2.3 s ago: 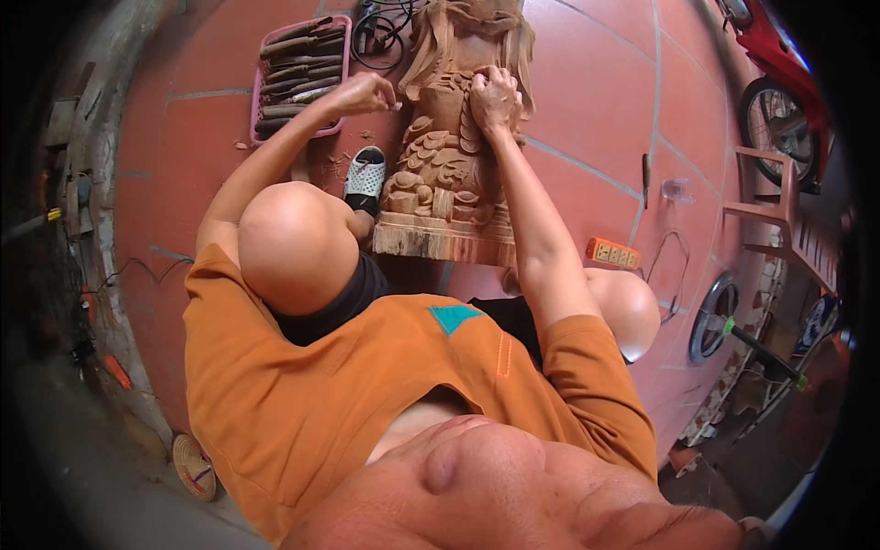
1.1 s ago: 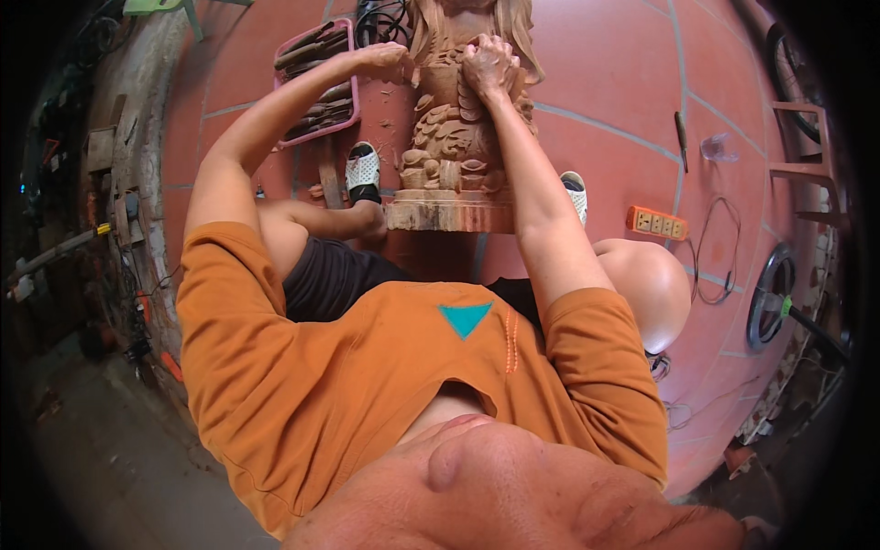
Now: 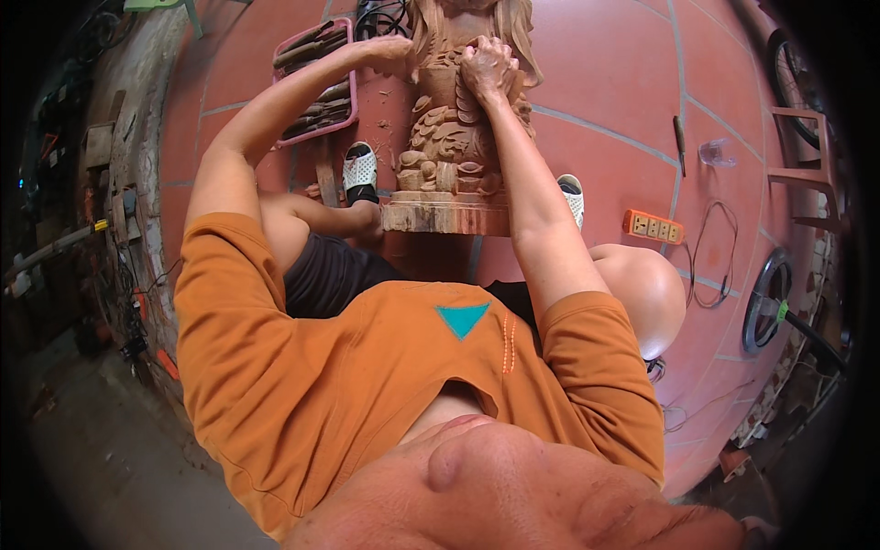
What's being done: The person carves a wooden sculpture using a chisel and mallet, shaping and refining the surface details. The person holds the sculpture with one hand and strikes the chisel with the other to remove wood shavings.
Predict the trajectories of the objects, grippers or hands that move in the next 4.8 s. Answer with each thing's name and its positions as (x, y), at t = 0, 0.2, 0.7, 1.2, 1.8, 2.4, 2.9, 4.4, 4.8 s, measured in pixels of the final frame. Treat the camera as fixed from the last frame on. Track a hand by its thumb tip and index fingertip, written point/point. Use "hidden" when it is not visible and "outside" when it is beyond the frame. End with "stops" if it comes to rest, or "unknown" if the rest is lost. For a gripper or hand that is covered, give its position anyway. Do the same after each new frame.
left hand: (398, 73)/(402, 74) (407, 62)/(412, 60) (405, 60)/(410, 59) (410, 58)/(401, 60) (412, 75)/(397, 75) (402, 72)/(394, 76) (413, 60)/(408, 63) (400, 70)/(400, 70) (418, 48)/(422, 43)

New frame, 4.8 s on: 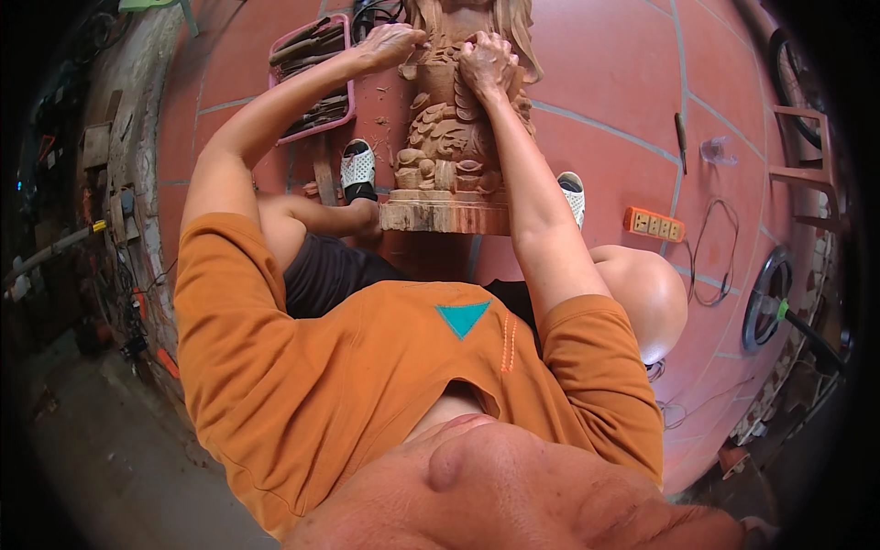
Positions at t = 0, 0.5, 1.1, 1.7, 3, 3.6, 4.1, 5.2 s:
left hand: (414, 44)/(419, 39) (404, 51)/(404, 52) (412, 44)/(413, 42) (413, 50)/(417, 49) (420, 48)/(420, 48) (416, 55)/(413, 55) (417, 54)/(413, 54) (418, 60)/(423, 52)

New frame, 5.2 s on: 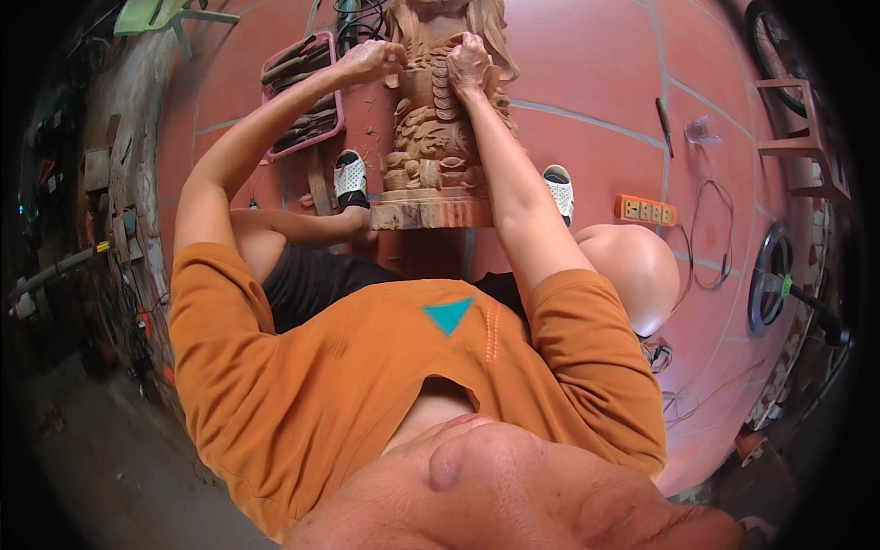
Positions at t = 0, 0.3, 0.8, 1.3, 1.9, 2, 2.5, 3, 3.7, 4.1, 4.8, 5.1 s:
small metal scraping blade: (410, 67) (421, 65) (426, 74) (425, 102) (429, 107) (426, 105) (428, 104) (429, 102) (416, 99) (414, 100) (411, 103) (421, 86)
left hand: (399, 68)/(403, 61) (410, 66)/(418, 63) (424, 74)/(425, 67) (419, 103)/(422, 98) (424, 102)/(425, 94) (421, 104)/(422, 96) (421, 107)/(422, 97) (424, 103)/(424, 94) (410, 98)/(410, 93) (411, 96)/(408, 87) (407, 107)/(409, 100) (416, 86)/(415, 82)
right hand: (459, 44)/(457, 40) (475, 39)/(468, 34) (479, 52)/(473, 47) stops

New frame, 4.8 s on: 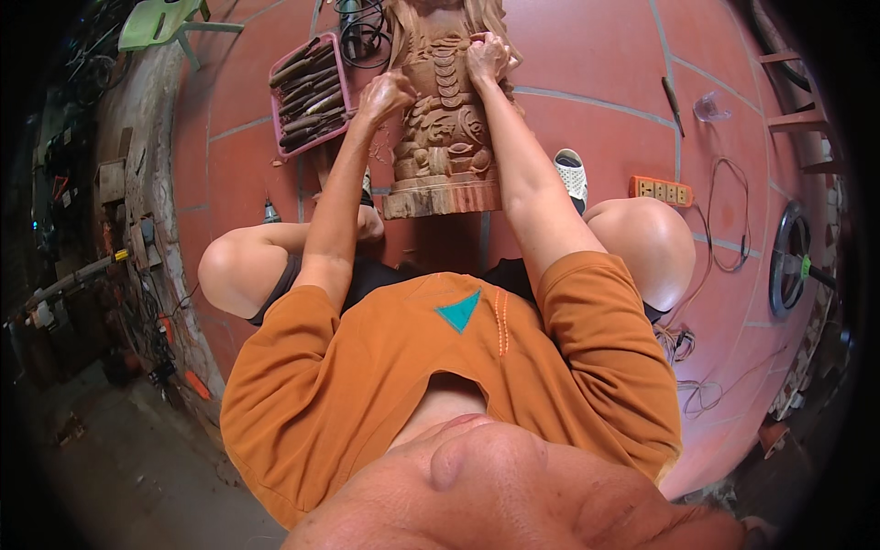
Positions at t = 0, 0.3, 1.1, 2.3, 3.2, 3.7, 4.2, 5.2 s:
small metal scraping blade: (417, 96) (425, 79) (426, 79) (410, 87) (407, 90) (414, 72) (414, 68) (403, 80)
left hand: (412, 101)/(414, 93) (419, 79)/(418, 75) (421, 78)/(418, 74) (407, 86)/(403, 84) (403, 88)/(399, 88) (412, 73)/(408, 71) (412, 68)/(409, 66) (399, 82)/(398, 81)

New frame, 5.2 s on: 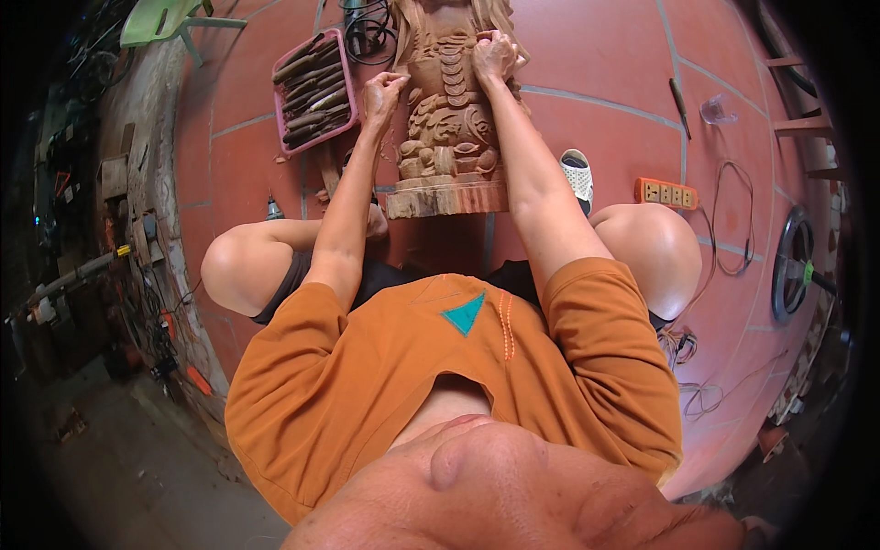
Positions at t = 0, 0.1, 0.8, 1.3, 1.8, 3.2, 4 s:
left hand: (406, 80)/(405, 79) (406, 72)/(405, 65) (408, 70)/(409, 66) (408, 73)/(409, 68) (411, 77)/(413, 70) (420, 71)/(417, 64) (411, 70)/(410, 64)

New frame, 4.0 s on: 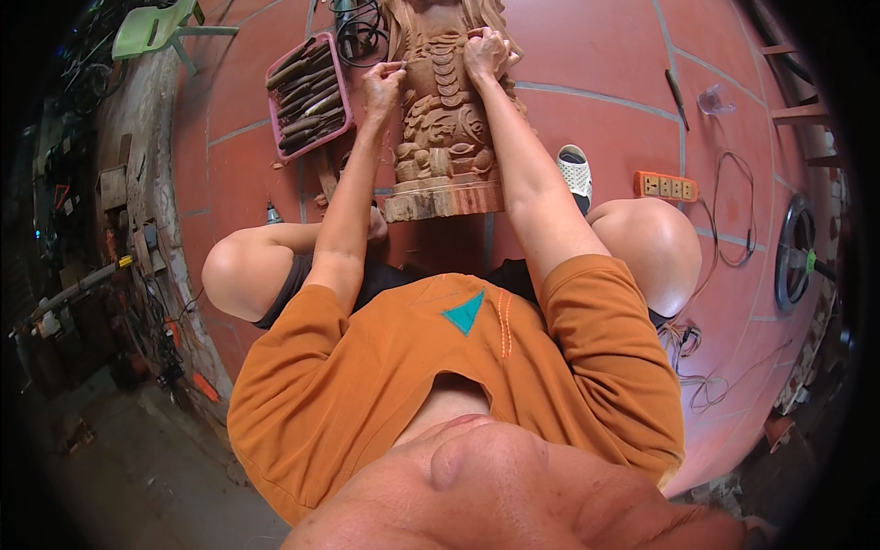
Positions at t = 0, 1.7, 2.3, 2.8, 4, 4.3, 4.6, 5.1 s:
small metal scraping blade: (407, 67) (417, 62) (403, 66) (395, 71) (394, 75) (411, 89) (406, 78) (401, 88)
left hand: (403, 70)/(402, 63) (401, 64)/(401, 59) (398, 69)/(396, 65) (390, 72)/(390, 71) (393, 76)/(394, 78) (406, 91)/(404, 90) (399, 77)/(399, 77) (401, 90)/(398, 86)

